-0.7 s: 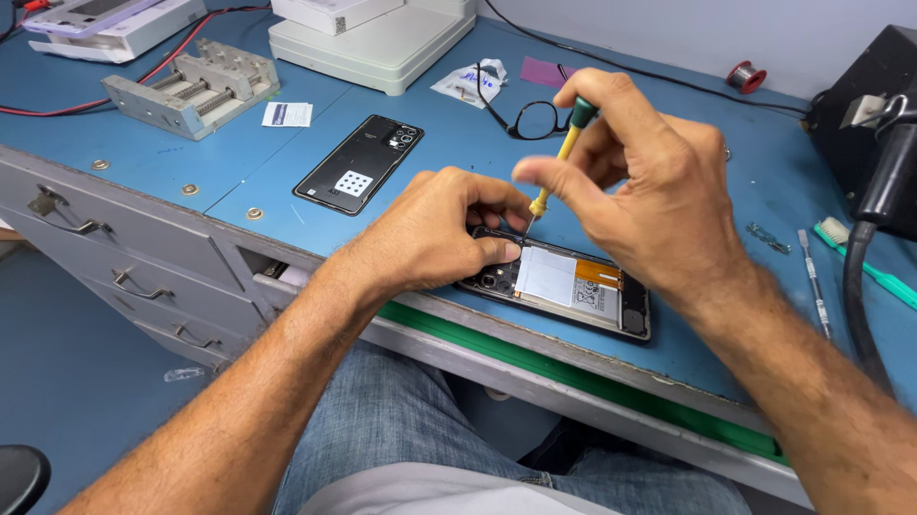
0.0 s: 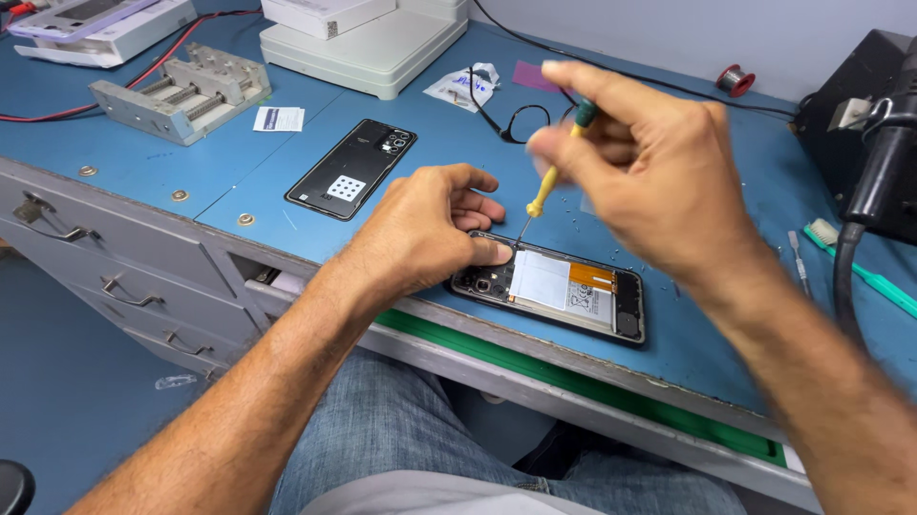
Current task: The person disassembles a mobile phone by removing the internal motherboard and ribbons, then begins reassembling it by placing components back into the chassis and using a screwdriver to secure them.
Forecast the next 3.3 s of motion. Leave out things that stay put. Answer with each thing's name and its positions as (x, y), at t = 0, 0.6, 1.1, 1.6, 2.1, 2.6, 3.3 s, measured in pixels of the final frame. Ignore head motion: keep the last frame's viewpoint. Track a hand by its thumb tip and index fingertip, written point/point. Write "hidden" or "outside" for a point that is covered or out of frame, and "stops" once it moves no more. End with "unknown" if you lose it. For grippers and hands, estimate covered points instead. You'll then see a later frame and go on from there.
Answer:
yellow screwdriver with green cap: (553, 173) (552, 167) (647, 169) (736, 137) (792, 147) (799, 135) (808, 125)
left hand: (506, 257)/(492, 184) (506, 258)/(490, 189) (533, 258)/(515, 192) (593, 222)/(614, 191) (593, 219)/(596, 212) (570, 211)/(575, 191) (589, 170)/(590, 173)
right hand: (545, 146)/(541, 68) (551, 155)/(540, 74) (658, 143)/(677, 89) (754, 106)/(789, 48) (826, 117)/(869, 53) (835, 100)/(882, 36) (837, 93)/(887, 25)

